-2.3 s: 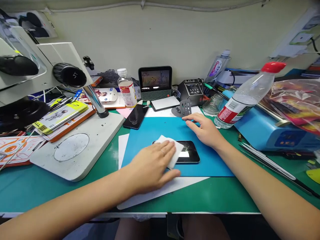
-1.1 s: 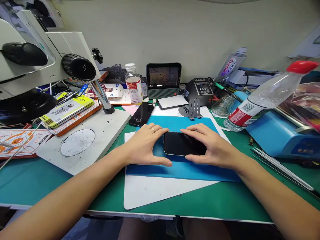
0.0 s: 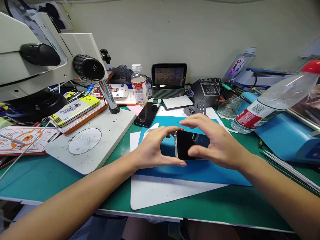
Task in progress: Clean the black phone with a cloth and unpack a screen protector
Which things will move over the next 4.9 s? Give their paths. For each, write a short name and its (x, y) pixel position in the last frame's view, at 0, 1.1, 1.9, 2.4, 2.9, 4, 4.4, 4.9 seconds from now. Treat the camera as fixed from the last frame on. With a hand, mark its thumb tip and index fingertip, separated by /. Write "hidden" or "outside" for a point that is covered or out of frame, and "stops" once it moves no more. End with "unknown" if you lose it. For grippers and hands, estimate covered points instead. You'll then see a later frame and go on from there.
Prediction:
black phone with silver edge: (191, 145) (188, 151) (189, 155) (188, 157) (186, 148) (188, 154) stops
white cleaning cloth: (151, 129) (151, 129) (151, 129) (151, 129) (151, 129) (151, 129) (156, 134) (161, 133)
clear black-rimmed screen protector: (196, 145) (192, 145) (195, 150) (194, 148) (194, 146) (207, 127) (202, 128) (201, 131)
left hand: (185, 166)/(183, 131) (193, 170)/(192, 127) (194, 175)/(195, 137) (195, 178)/(194, 136) (188, 167)/(188, 132) (176, 169)/(181, 141) (157, 129)/(154, 124) (157, 134)/(155, 136)
right hand: (185, 151)/(179, 127) (179, 156)/(183, 130) (183, 157)/(189, 140) (187, 152)/(189, 137) (187, 159)/(182, 125) (203, 134)/(201, 115) (202, 137)/(198, 118) (202, 132)/(199, 120)

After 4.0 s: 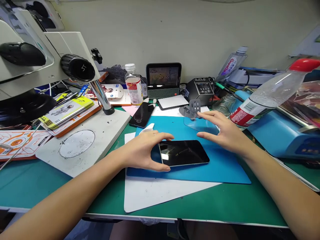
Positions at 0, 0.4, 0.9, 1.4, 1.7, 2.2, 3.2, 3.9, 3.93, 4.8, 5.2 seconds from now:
white cleaning cloth: (149, 127) (150, 133) (154, 132) (164, 134) (173, 149) (204, 151) (177, 152) (184, 136) (185, 136) (189, 139) (179, 142)
clear black-rimmed screen protector: (201, 125) (197, 126) (195, 130) stops
left hand: (170, 168)/(175, 140) (151, 128)/(149, 123) (151, 133)/(150, 135) (161, 137)/(160, 139) (168, 153)/(170, 154) (209, 193)/(208, 153) (172, 145)/(172, 140) (184, 139)/(183, 130) (186, 142)/(184, 132) (175, 135)/(182, 129) (184, 139)/(181, 129)
right hand: (198, 132)/(196, 113) (196, 135)/(193, 116) (197, 130)/(193, 118) (198, 130)/(193, 126) (198, 129)/(192, 122) (203, 127)/(197, 119) (208, 124)/(199, 118) (195, 133)/(192, 137) (195, 133)/(192, 137) (200, 138)/(190, 137) (195, 157)/(191, 123)

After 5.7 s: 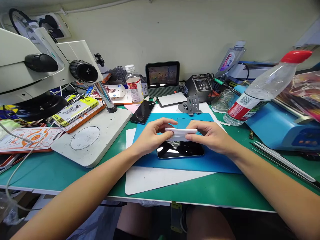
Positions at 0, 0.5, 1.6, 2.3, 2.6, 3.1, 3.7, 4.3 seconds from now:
white cleaning cloth: (180, 133) (162, 146) (196, 153) (160, 141) (183, 135) (187, 151) (168, 140) (190, 147)
left hand: (175, 132)/(177, 125) (159, 169)/(165, 148) (236, 220)/(204, 154) (189, 169)/(167, 139) (228, 168)/(189, 134) (228, 216)/(196, 153) (187, 166)/(175, 140) (201, 183)/(196, 150)
right hand: (186, 136)/(186, 138) (190, 127)/(187, 126) (196, 123)/(191, 122) stops

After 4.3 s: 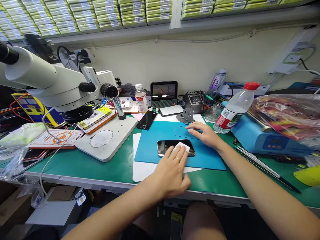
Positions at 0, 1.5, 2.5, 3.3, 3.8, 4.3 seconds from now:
white cleaning cloth: (182, 147) (174, 145) (179, 141) (165, 144) (157, 145) (160, 144)
left hand: (190, 174)/(187, 150) (173, 154)/(176, 154) (186, 163)/(190, 148) (177, 149)/(173, 150) (157, 164)/(160, 148) (164, 163)/(164, 145)
right hand: (188, 130)/(185, 130) (188, 130)/(184, 129) (187, 130)/(183, 129) (189, 129)/(185, 129) (277, 192)/(252, 176) unknown

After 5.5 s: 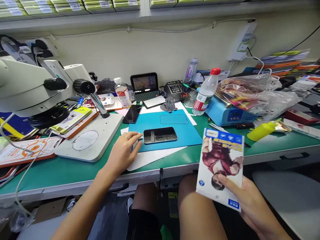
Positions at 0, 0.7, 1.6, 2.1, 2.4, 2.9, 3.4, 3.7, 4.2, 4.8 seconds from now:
printed screen protector package: (221, 168) (163, 215) (160, 215) outside (162, 230) (152, 231) (147, 237) (139, 232) (86, 157) (88, 143)
white paper sleeve: hidden hidden hidden hidden hidden hidden hidden (170, 217) (190, 175) (190, 174)
left hand: (142, 144)/(145, 138) (144, 201)/(144, 204) (141, 209)/(142, 213) outside/(168, 210) outside/(167, 202) outside/(163, 202) outside/(160, 204) outside/(151, 199) (95, 169)/(90, 137) (94, 155)/(96, 129)
right hand: (216, 175)/(212, 171) (195, 211)/(184, 202) (183, 205)/(188, 208) outside outside/(185, 226) (178, 220)/(174, 221) (168, 227)/outside (169, 216)/(171, 229) (208, 175)/(207, 172) (205, 174)/(207, 169)

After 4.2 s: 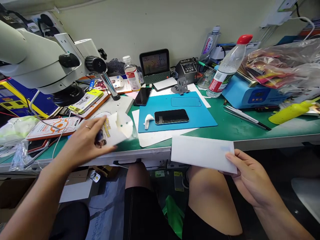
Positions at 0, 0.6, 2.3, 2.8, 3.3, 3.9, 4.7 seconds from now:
printed screen protector package: (106, 132) (106, 121) (97, 114) (86, 124) (92, 122) (97, 128) (97, 128)
white paper sleeve: (203, 153) (203, 153) (190, 164) (185, 163) (172, 158) (176, 161) (178, 163)
small blue and white wipe packet: hidden hidden (128, 120) (128, 120) (128, 120) (131, 119) (123, 131)
left hand: (114, 143)/(108, 115) (112, 131)/(111, 109) (111, 129)/(108, 114) (101, 128)/(92, 113) (118, 123)/(117, 110) (127, 121)/(130, 121) (150, 116)/(150, 119)
right hand: (223, 153)/(221, 151) (220, 153)/(221, 149) (206, 163)/(205, 158) (200, 160)/(199, 152) (184, 159)/(186, 149) (190, 164)/(191, 152) unknown

